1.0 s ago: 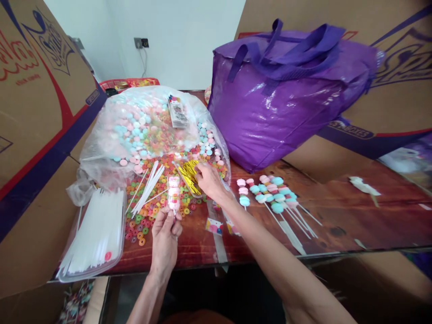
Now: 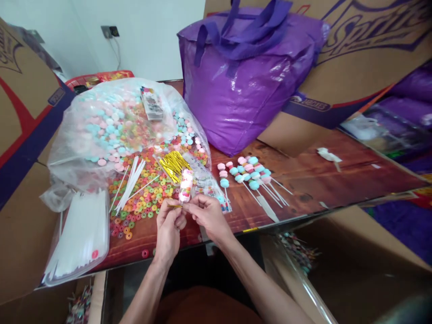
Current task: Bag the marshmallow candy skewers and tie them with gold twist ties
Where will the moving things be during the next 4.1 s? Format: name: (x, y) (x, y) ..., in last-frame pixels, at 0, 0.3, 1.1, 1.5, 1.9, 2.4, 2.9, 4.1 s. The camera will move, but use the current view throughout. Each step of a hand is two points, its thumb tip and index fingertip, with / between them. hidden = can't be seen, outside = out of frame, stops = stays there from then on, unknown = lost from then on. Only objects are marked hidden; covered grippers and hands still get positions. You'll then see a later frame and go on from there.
bagged pink marshmallow skewer: (186, 187) (194, 186) (209, 195) (206, 191) (222, 194) (228, 211) (313, 228) hidden
gold twist tie: (177, 207) (188, 204) (201, 212) (207, 213) (232, 222) (266, 234) (303, 248) hidden
clear printed candy bag: hidden hidden hidden hidden (184, 217) (184, 217) (183, 239) (208, 211)
left hand: (183, 206)/(178, 207) (193, 202)/(187, 207) (203, 211)/(197, 208) (209, 208)/(202, 208) (221, 209)/(218, 207) (223, 210)/(233, 230) (184, 226)/(186, 219) (216, 210)/(211, 209)
right hand: (181, 203)/(188, 210) (195, 204)/(195, 211) (206, 208)/(204, 213) (215, 217)/(202, 212) (225, 215)/(219, 218) (243, 220)/(237, 223) (300, 251)/(300, 256) (222, 215)/(217, 219)

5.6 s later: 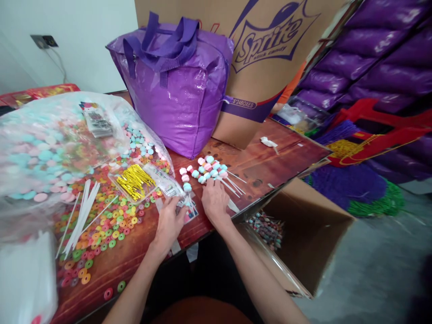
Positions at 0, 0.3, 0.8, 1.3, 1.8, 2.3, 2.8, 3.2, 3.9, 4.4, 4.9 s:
clear printed candy bag: (177, 205) (165, 212) (165, 215) (169, 213) (169, 207) (169, 210) (159, 220) (161, 219) (165, 222) (162, 214) (151, 212)
mostly blue marshmallow skewer: (196, 175) (200, 175) (188, 210) (187, 211) (184, 210) (182, 207) (169, 217) stops
left hand: (185, 206)/(186, 202) (176, 199)/(172, 199) (175, 199)/(172, 197) (179, 201)/(178, 199) (177, 205)/(181, 197) (170, 206)/(166, 195) (144, 204)/(164, 200) (154, 213)/(156, 211) (148, 215)/(150, 217) (147, 211)/(145, 212) (128, 211)/(133, 210)
right hand: (208, 186)/(206, 186) (207, 188)/(205, 189) (206, 224)/(203, 231) (205, 223)/(201, 230) (198, 220)/(193, 229) (195, 218)/(191, 223) (186, 225)/(182, 221) (180, 223)/(178, 226) (186, 215)/(195, 232) (183, 210)/(189, 226) (197, 191)/(194, 194)

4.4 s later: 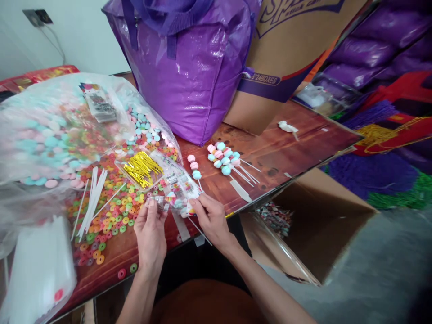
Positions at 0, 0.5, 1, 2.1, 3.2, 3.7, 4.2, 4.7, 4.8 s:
clear printed candy bag: (171, 203) (160, 200) (157, 197) (164, 203) (166, 205) (162, 206) (162, 208) (158, 205) (152, 204)
pink and blue marshmallow skewer: (194, 167) (195, 167) (196, 205) (182, 210) (174, 210) (168, 211) (167, 213) (156, 205) (150, 204)
left hand: (156, 200)/(154, 201) (136, 199)/(141, 198) (137, 195)/(141, 196) (150, 194)/(159, 194) (166, 197)/(174, 199) (164, 199)/(172, 202) (160, 201)/(172, 201) (170, 207)/(176, 205) (164, 206)/(171, 205)
right hand: (193, 199)/(199, 216) (206, 180)/(203, 183) (224, 219)/(219, 224) (206, 219)/(203, 227) (195, 223)/(187, 228) (187, 221)/(180, 228) (188, 225)/(180, 226) (184, 222)/(176, 222) (186, 225)/(181, 230)

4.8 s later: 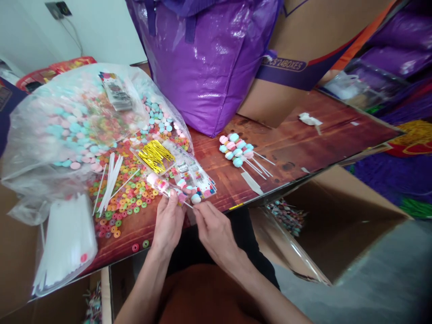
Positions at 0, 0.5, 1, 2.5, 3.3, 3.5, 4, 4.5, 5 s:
clear printed candy bag: (165, 187) (154, 186) (108, 185) (161, 177) (175, 178) (181, 181) (175, 176) (186, 188) (280, 188)
pink and blue marshmallow skewer: (163, 186) (152, 185) (108, 185) (161, 177) (175, 179) (181, 182) (175, 177) (186, 188) (279, 190)
gold twist tie: hidden hidden hidden (157, 198) (171, 199) (175, 200) (176, 198) (226, 205) (277, 212)
left hand: (177, 189)/(183, 190) (171, 192)/(179, 188) (121, 196)/(129, 197) (162, 198)/(159, 200) (169, 195)/(171, 197) (174, 199)/(174, 198) (177, 197)/(174, 200) (177, 197)/(193, 209) (215, 199)/(214, 201)
right hand: (197, 209)/(191, 214) (178, 204)/(177, 213) (154, 191)/(155, 202) (164, 196)/(170, 203) (176, 196)/(177, 200) (178, 196)/(176, 199) (181, 200)/(176, 203) (200, 197)/(194, 206) (279, 215)/(275, 216)

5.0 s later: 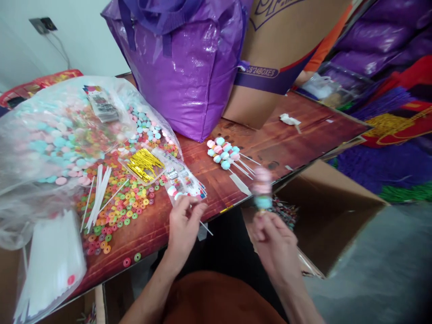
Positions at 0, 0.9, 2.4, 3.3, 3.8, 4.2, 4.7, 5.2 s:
stack of clear printed candy bags: (182, 178) (185, 176) (182, 178) (182, 178) (189, 180) (173, 165) (163, 157) (166, 161)
clear printed candy bag: hidden hidden (187, 202) (224, 201) (198, 190) (194, 184) (189, 178) (165, 201)
left hand: (202, 205)/(202, 207) (176, 173)/(180, 170) (182, 191)/(183, 192) (163, 203)/(160, 209) (174, 171)/(176, 168) (174, 174)/(181, 168) (170, 177)/(180, 167) (176, 196)/(179, 191)
right hand: (264, 215)/(261, 217) (202, 203)/(199, 208) (187, 199)/(187, 205) (226, 191)/(222, 193) (205, 191)/(200, 188) (185, 185)/(176, 180) (193, 172)/(193, 179) (189, 191)/(193, 204)

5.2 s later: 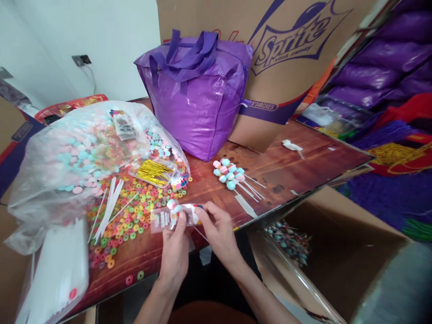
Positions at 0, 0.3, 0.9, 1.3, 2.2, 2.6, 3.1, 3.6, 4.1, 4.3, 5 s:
clear printed candy bag: (174, 217) (173, 215) (184, 214) (193, 207) (168, 200) (167, 203) (170, 206) (166, 207) (153, 207) (140, 208) (116, 206)
pink and blue marshmallow skewer: hidden hidden hidden hidden (200, 201) (193, 208) (182, 212) (165, 205) (147, 204) (136, 206) (116, 206)
left hand: (185, 213)/(187, 208) (185, 212)/(185, 211) (178, 208)/(176, 209) (185, 202)/(181, 203) (159, 200)/(162, 199) (166, 198)/(164, 200) (165, 200)/(168, 202) (172, 206)/(175, 204) (165, 210)/(170, 209) (156, 213)/(158, 210) (126, 215)/(126, 223)
right hand: (197, 209)/(200, 222) (191, 214)/(194, 224) (201, 210)/(211, 227) (218, 195)/(225, 213) (231, 214)/(225, 217) (223, 218)/(219, 224) (208, 224)/(206, 235) (193, 224)/(187, 231) (177, 223)/(180, 237) (161, 217)/(160, 223) (161, 170)/(158, 168)

